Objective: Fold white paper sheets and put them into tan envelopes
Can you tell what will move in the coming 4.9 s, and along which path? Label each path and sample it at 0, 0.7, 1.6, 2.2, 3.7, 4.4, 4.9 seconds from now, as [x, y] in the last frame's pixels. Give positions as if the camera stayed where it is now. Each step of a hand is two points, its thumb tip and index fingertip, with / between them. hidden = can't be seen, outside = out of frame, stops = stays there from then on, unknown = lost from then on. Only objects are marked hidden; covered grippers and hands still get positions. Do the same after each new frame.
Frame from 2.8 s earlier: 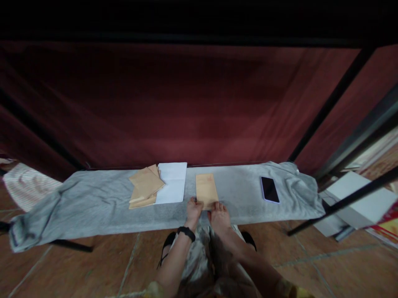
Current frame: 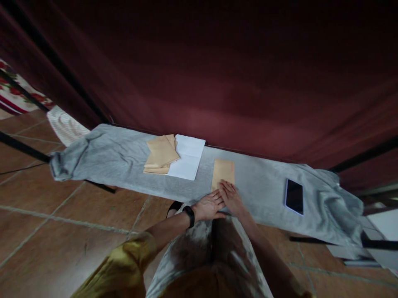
tan envelope: [223, 175] [223, 175] [223, 175] [223, 175] [223, 178] [249, 181] [268, 184]
left hand: [226, 219]/[231, 206] [226, 218]/[234, 202] [221, 217]/[225, 200] [234, 183]/[233, 173] [218, 194]/[218, 180] [216, 191]/[216, 177] [216, 191]/[215, 179]
right hand: [223, 193]/[218, 185] [221, 177]/[220, 168] [226, 209]/[225, 196] [227, 209]/[225, 197] [232, 197]/[234, 188] unknown

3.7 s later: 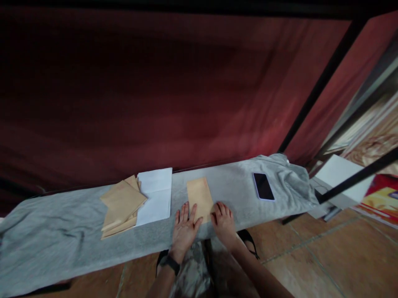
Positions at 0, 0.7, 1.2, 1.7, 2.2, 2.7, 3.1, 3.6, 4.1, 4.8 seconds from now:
tan envelope: [200, 200] [223, 192] [240, 186] stops
white paper sheet: [154, 195] [154, 195] [154, 195] [154, 195] [153, 199] [152, 199] [165, 205] [200, 204] stops
left hand: [200, 220]/[195, 205] [196, 218]/[191, 203] [197, 219]/[192, 206] [169, 215]/[160, 208] [166, 225]/[166, 217] [159, 227]/[167, 217] [180, 228]/[187, 222] [214, 234]/[210, 217] [206, 222]/[206, 209] [195, 209]/[192, 197]

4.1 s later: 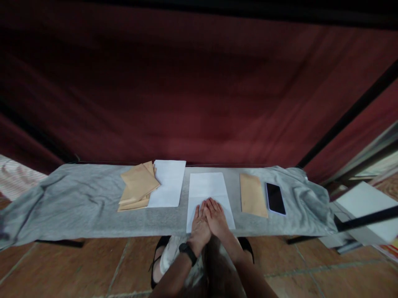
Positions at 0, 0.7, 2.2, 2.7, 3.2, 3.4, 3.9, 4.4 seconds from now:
white paper sheet: [209, 201] [209, 201] [209, 201] [209, 201] [211, 210] [209, 205] [209, 198] [209, 200]
left hand: [211, 219]/[213, 206] [203, 204]/[201, 193] [203, 206]/[201, 195] [191, 228]/[199, 219] [192, 230]/[197, 231] [190, 212]/[190, 209] [190, 206]/[187, 196] [190, 207]/[188, 196]
right hand: [210, 210]/[207, 201] [220, 202]/[222, 193] [220, 204]/[221, 194] [225, 223]/[226, 210] [240, 228]/[234, 216] [234, 216]/[228, 213] [231, 209]/[228, 209] [230, 209]/[230, 207]

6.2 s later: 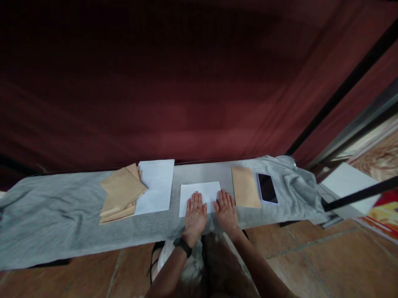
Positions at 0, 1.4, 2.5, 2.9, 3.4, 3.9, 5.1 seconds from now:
left hand: [203, 206]/[200, 195] [190, 197]/[184, 188] [188, 211]/[181, 200] [200, 221]/[203, 206] [191, 221]/[186, 208] [211, 204]/[207, 193] [192, 196]/[187, 187]
right hand: [216, 204]/[219, 192] [216, 190]/[221, 183] [218, 205]/[224, 194] [205, 220]/[204, 206] [216, 217]/[220, 203] [216, 217]/[220, 204] [212, 194]/[217, 184]

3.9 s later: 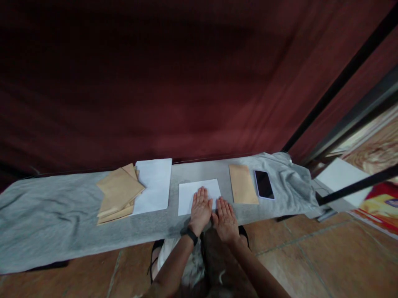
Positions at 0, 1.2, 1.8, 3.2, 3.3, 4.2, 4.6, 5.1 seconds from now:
left hand: [209, 201]/[205, 190] [190, 194]/[185, 185] [199, 209]/[197, 197] unknown
right hand: [214, 214]/[218, 201] [210, 191]/[215, 182] [210, 191]/[215, 181] [213, 209]/[218, 197] [212, 210]/[218, 197] [215, 209]/[213, 212] [210, 215]/[207, 205] [214, 216]/[214, 202]

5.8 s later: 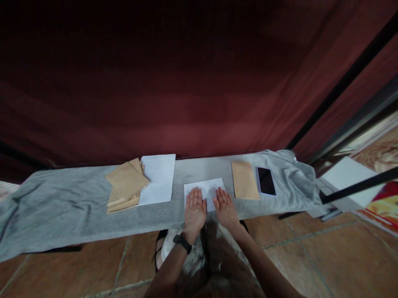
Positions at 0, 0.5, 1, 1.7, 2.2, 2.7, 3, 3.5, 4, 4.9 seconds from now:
left hand: [203, 202]/[201, 190] [202, 194]/[200, 184] [190, 195]/[186, 185] [207, 214]/[206, 200] [206, 227]/[202, 207] [205, 228]/[203, 207] [207, 225]/[202, 207] [212, 200]/[206, 188] [199, 198]/[197, 186] [200, 198]/[196, 186]
right hand: [215, 201]/[216, 192] [207, 190]/[208, 181] [216, 189]/[221, 180] [211, 208]/[209, 196] [223, 214]/[225, 200] [215, 216]/[213, 203] [218, 216]/[217, 202] [217, 215]/[217, 202] [206, 198]/[206, 188] [219, 196]/[224, 187]

